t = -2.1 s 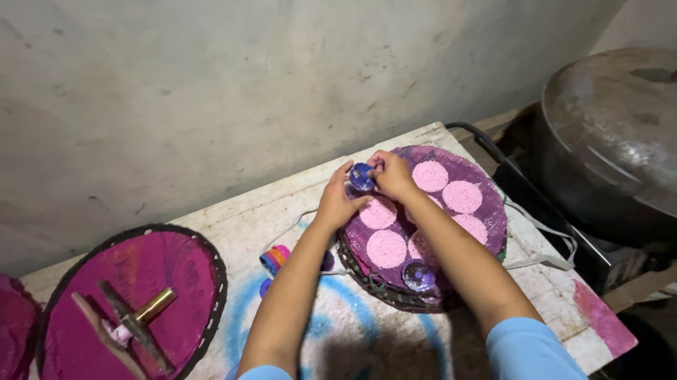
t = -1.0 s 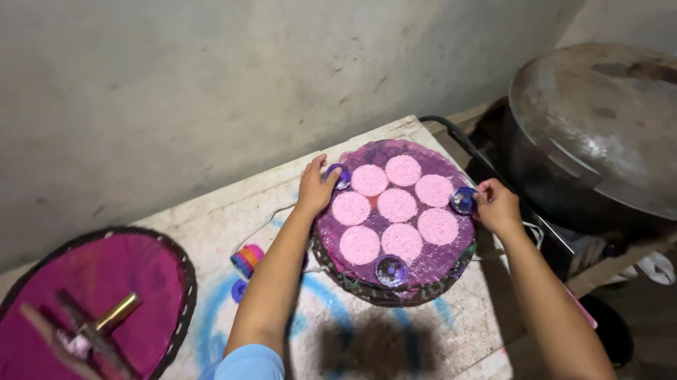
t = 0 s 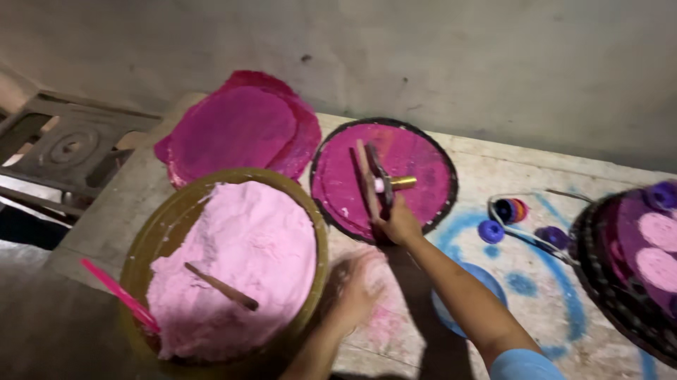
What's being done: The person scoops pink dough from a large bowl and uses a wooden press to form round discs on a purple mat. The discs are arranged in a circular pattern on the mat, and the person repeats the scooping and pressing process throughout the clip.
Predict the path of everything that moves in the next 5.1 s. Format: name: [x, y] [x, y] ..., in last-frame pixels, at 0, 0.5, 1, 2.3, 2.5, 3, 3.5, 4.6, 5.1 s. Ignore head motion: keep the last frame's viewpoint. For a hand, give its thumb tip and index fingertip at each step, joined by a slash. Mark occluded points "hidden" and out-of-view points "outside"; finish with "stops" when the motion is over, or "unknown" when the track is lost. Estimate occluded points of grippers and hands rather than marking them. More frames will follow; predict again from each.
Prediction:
wooden dough press with brass barrel: [381, 185] [422, 166] [473, 169] [483, 165] stops
stack of magenta mats: [241, 132] [241, 132] [241, 132] [200, 133] [202, 133] [215, 130] [213, 130] [230, 104] [210, 111]
black-rimmed tray with printed pink liner: [384, 179] [384, 179] [384, 179] [379, 189] [376, 185] [366, 191] [366, 195] [380, 190] [380, 190]
dark woven lattice tray: hidden hidden hidden [254, 137] [254, 137] hidden hidden [389, 163] [452, 187]
round shiny pink mat: hidden hidden hidden hidden hidden hidden hidden [386, 194] [436, 226]
left hand: [380, 290]/[377, 263] [262, 198]/[269, 186] [295, 173]/[290, 130] [220, 132]/[213, 101] [231, 145]/[230, 116] [307, 166]/[301, 139] [266, 154]/[273, 128] [198, 109]/[195, 70] [252, 109]/[264, 80]
right hand: [373, 219]/[393, 200] [437, 198]/[438, 187] [463, 185]/[482, 184] [278, 173]/[284, 171] [345, 145]/[350, 145] [420, 154]/[425, 150] [288, 144]/[286, 146] [468, 171]/[466, 167] [554, 245]/[548, 243]

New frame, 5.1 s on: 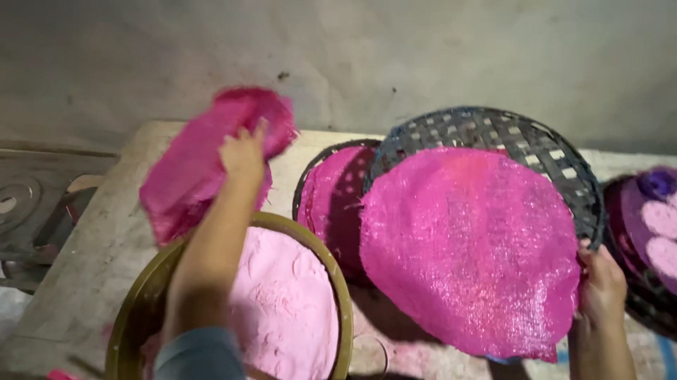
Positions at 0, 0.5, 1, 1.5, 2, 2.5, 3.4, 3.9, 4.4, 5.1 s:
wooden dough press with brass barrel: [484, 174] [484, 174] [484, 174] [484, 174] [484, 174] [484, 174] [484, 174] [484, 174] [489, 163] [512, 311]
stack of magenta mats: [212, 164] [253, 181] stops
dark woven lattice tray: [484, 211] [541, 304] [530, 338] [530, 338] [508, 345] [531, 335] [534, 351] stops
round shiny pink mat: [471, 251] [535, 350] outside outside [522, 357] [539, 340] [539, 353] stops
dark red leaf-shaped mat piece: [244, 216] [244, 216] [244, 216] [244, 216] [244, 216] outside [453, 305] [379, 231] [391, 248] [391, 248]
thin pale pink ring mold: [366, 357] [366, 357] [366, 357] [366, 357] [366, 357] [366, 357] [366, 357] [382, 371] [468, 319] [474, 326]
left hand: [251, 151]/[260, 118] [435, 339]/[420, 295] outside/[442, 372] [445, 362]/[445, 359] [420, 361]/[404, 333] [425, 330]/[412, 305] [429, 350]/[418, 325] [376, 367]/[371, 358] [462, 316]/[452, 303] [411, 253]/[441, 262]
right hand: [589, 254]/[582, 253] [650, 357]/[636, 351] outside outside outside/[632, 366] [630, 378]/[625, 365] unknown

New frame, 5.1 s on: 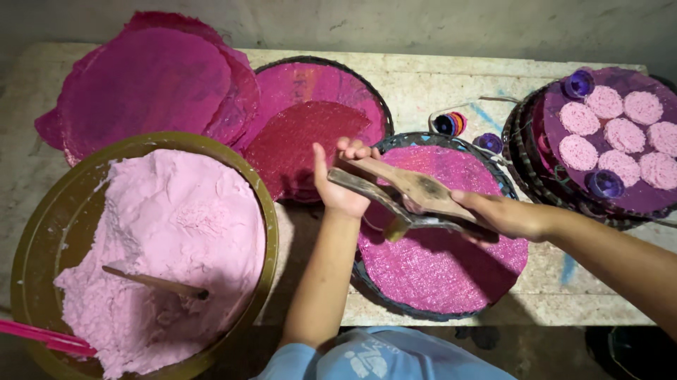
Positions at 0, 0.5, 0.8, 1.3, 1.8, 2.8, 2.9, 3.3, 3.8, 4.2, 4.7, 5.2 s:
wooden dough press with brass barrel: [418, 201] [380, 197] [395, 185] [386, 198] [431, 193] [414, 251] [434, 254] [103, 305] [12, 359] [12, 342] [26, 314] [197, 254]
wooden-handled dough spatula: [157, 282] [157, 282] [157, 282] [157, 282] [157, 282] [157, 282] [157, 282] [157, 282] [102, 294] [126, 273] [214, 288] [211, 254]
left hand: [311, 143]/[339, 149] [282, 161]/[307, 164] [301, 152]/[322, 157] [295, 157]/[316, 167] [428, 229]/[432, 197] [372, 256]/[394, 248] [383, 258]/[403, 248] [214, 263]/[202, 244] [66, 331]/[28, 327] [51, 306]/[13, 304] [77, 280]/[33, 271] [236, 262]/[215, 228]
right hand: [456, 193]/[458, 233] [413, 194]/[435, 224] [425, 186]/[438, 202] [420, 195]/[433, 215] [477, 231]/[483, 210] [567, 219]/[558, 208] [556, 181]/[539, 179] [299, 220]/[271, 194] [145, 297]/[149, 275] [142, 276]/[145, 267] [252, 277]/[231, 274] [241, 264]/[223, 247]

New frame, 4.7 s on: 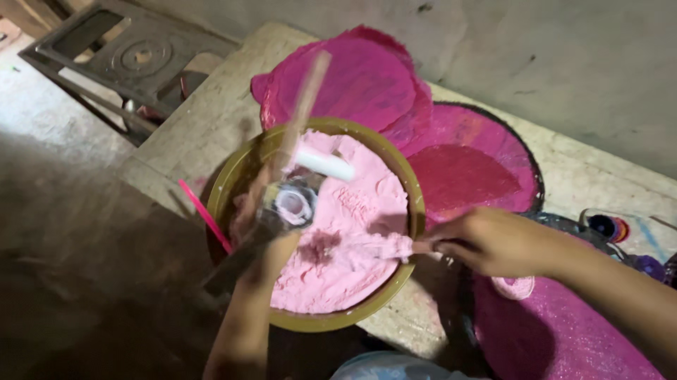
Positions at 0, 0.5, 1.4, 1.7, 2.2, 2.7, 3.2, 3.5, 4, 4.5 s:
wooden dough press with brass barrel: [286, 195] [366, 215] [328, 173] [332, 153] [290, 121] [554, 297] [582, 372] [616, 315] [603, 257] [587, 242]
wooden-handled dough spatula: [397, 248] [404, 218] [417, 172] [399, 218] [382, 230] [335, 216] stops
left hand: [310, 189]/[294, 168] [390, 238]/[382, 202] [353, 188]/[345, 164] [346, 162]/[332, 121] [317, 148]/[305, 134] [509, 328]/[522, 299] outside/[567, 373] [604, 349]/[619, 315] [530, 167]/[556, 174] [520, 160]/[542, 170]
right hand: [435, 255]/[410, 244] [427, 240]/[415, 219] [472, 213]/[456, 187] [418, 233]/[408, 202] [410, 251]/[397, 224] outside outside outside/[642, 298] [651, 283]/[623, 326] [624, 275]/[605, 308]

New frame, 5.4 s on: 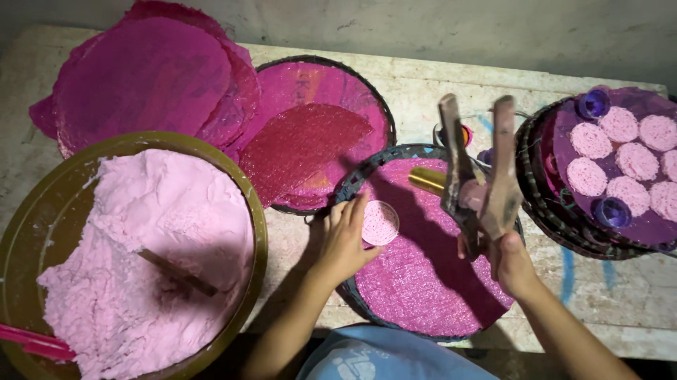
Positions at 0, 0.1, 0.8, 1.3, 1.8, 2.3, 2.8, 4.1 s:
wooden dough press with brass barrel: [476, 195] [490, 205] [556, 249] [541, 248] [533, 257] [419, 254] [380, 217] [392, 205]
thin pale pink ring mold: [378, 223] [376, 223] [408, 184] [408, 184] [383, 230] [384, 241] stops
left hand: [378, 246]/[363, 193] [384, 249]/[368, 191] [366, 180]/[366, 160] [351, 264]/[341, 235] [382, 256]/[385, 249] [313, 186]/[362, 171] [285, 175]/[303, 178] [309, 157]/[325, 163]
right hand: [517, 239]/[465, 225] [529, 250]/[473, 228] [595, 308]/[520, 261] [578, 308]/[510, 259] [572, 318]/[505, 270] [465, 252]/[451, 290] [416, 224]/[436, 258] [427, 213]/[440, 238]

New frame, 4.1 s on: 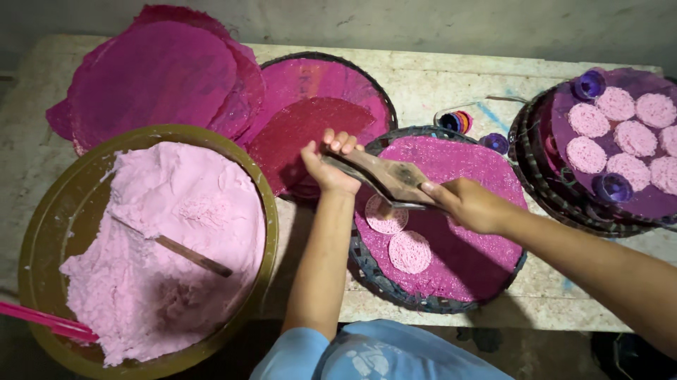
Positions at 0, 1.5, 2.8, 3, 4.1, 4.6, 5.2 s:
wooden dough press with brass barrel: [394, 182] [519, 202] [410, 344] [420, 361] [135, 278] [50, 324] [55, 316]
thin pale pink ring mold: [386, 213] [385, 215] [406, 174] [406, 174] [406, 174] hidden hidden
wooden-handled dough spatula: [178, 248] [178, 248] [178, 248] [178, 248] [178, 248] [137, 210] [155, 260]
left hand: [312, 139]/[328, 144] [382, 240]/[379, 185] [432, 344]/[435, 336] [402, 360]/[407, 352] [237, 288]/[227, 269] [96, 308]/[73, 304] [102, 301]/[61, 291]
right hand: [427, 185]/[441, 211] [551, 247]/[501, 237] outside/[515, 323] outside/[514, 369] [243, 225]/[229, 196] [170, 209]/[168, 199] [161, 278]/[179, 268]

